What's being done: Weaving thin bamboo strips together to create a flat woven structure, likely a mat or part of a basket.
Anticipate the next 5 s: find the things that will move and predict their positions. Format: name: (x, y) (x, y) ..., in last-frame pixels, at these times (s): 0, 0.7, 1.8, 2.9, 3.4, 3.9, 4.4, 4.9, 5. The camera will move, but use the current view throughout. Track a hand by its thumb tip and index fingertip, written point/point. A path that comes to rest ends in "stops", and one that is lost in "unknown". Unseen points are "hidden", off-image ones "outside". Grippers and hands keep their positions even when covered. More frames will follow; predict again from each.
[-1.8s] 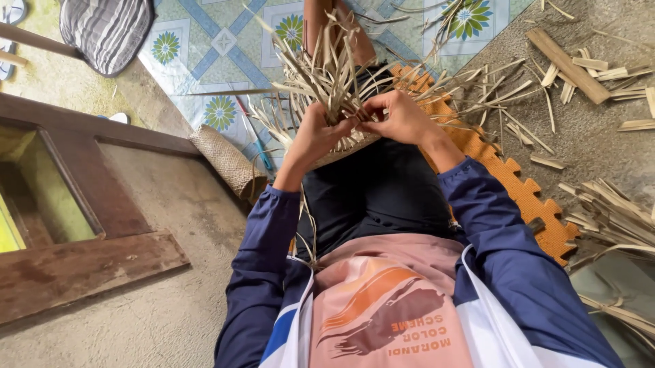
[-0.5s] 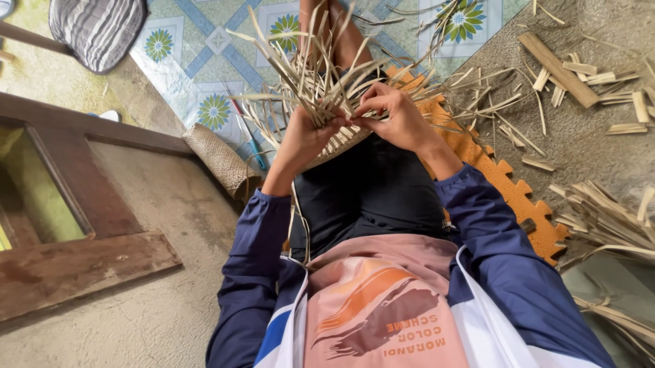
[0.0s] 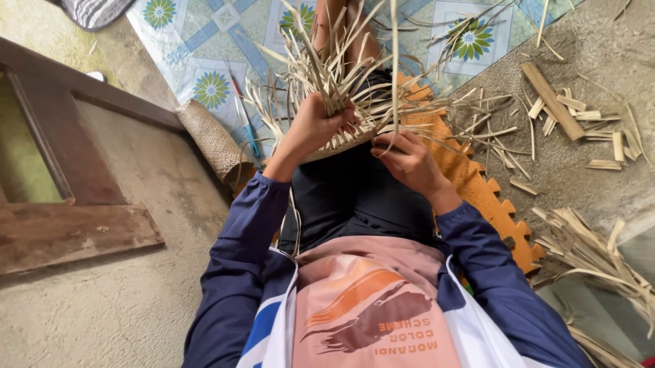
partly woven bamboo basket: (336, 125) (331, 125) (321, 125) (341, 122) (344, 115) (342, 117) (351, 120) stops
left hand: (353, 115)/(354, 115) (349, 115)/(353, 114) (376, 113)/(376, 105) (321, 137)/(324, 126) (327, 120)/(330, 118) (330, 127)/(330, 114) (339, 140)/(343, 127) (333, 135)/(333, 112) (326, 131)/(330, 120)
right hand: (375, 150)/(372, 152) (429, 207)/(443, 168) (543, 106)/(460, 102) (355, 99)/(357, 95) (357, 88)/(361, 85) (363, 87)/(366, 86) (370, 87)/(372, 86) (375, 92)/(376, 89) (374, 94)/(375, 91)

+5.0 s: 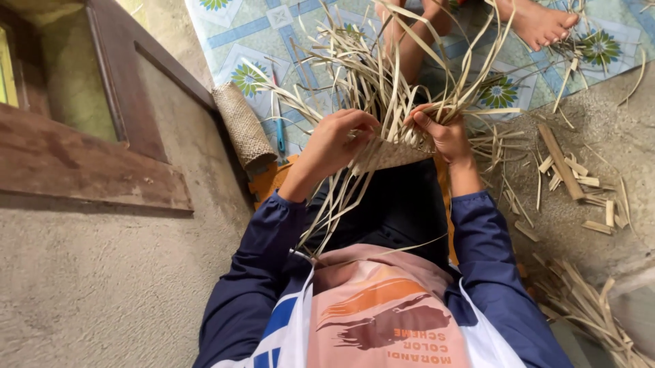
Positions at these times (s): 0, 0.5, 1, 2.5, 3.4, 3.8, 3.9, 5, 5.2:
partly woven bamboo basket: (391, 133) (390, 135) (393, 137) (396, 139) (375, 142) (392, 151) (392, 149) (401, 145) (388, 150)
left hand: (371, 137)/(378, 127) (369, 137)/(373, 136) (375, 150)/(382, 141) (379, 152)/(384, 148) (333, 97)/(333, 94) (307, 132)/(312, 144) (318, 135)/(321, 148) (340, 156)/(340, 160) (341, 157)/(342, 161)
right hand: (413, 115)/(413, 112) (407, 118)/(408, 116) (406, 120)/(408, 117) (410, 126)/(410, 123) (417, 138)/(414, 138) (438, 165)/(437, 163) (437, 166)/(436, 163) (467, 162)/(485, 168) (480, 194)/(491, 198)

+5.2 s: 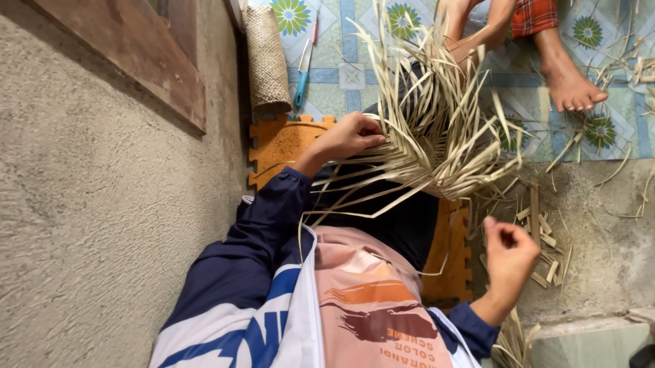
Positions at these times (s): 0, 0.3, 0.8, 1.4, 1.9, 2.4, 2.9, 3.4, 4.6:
partly woven bamboo basket: (432, 153) (434, 145) (423, 135) (424, 136) (421, 133) (419, 134) (416, 123) (424, 113) (449, 125)
left hand: (383, 142)/(380, 146) (384, 146)/(385, 146) (390, 158)/(385, 171) (395, 179)/(395, 181) (388, 133)/(398, 127) (396, 143)/(398, 142) (400, 128)/(401, 129) (393, 119)/(385, 124) (421, 126)/(416, 137)
right hand: (487, 223)/(494, 229) (387, 132)/(408, 135) (399, 125)/(402, 124) (411, 120)/(415, 116) (412, 121)/(414, 120) (416, 126)/(412, 118) (431, 123)/(434, 101) (436, 147)/(452, 112) (480, 88)/(462, 99)

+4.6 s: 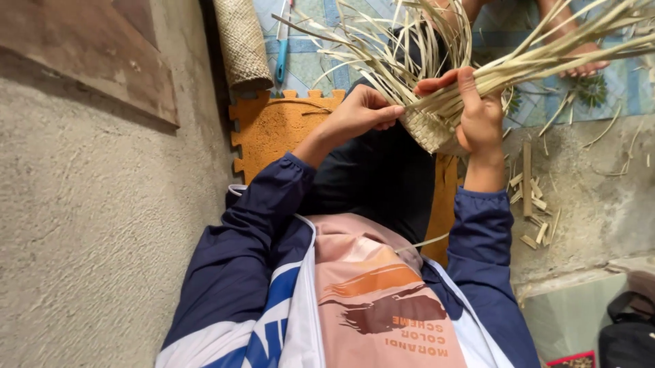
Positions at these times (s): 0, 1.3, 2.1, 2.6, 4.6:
partly woven bamboo basket: (432, 110) (435, 112) (426, 115) (419, 115) (414, 124)
left hand: (401, 111)/(397, 123) (389, 108)/(385, 112) (396, 122)/(391, 113) (395, 123)/(391, 120) (388, 120)/(390, 119)
right hand: (466, 69)/(446, 82) (444, 73)/(428, 88) (391, 122)/(396, 112) (391, 114)/(395, 109) (388, 142)/(395, 117)

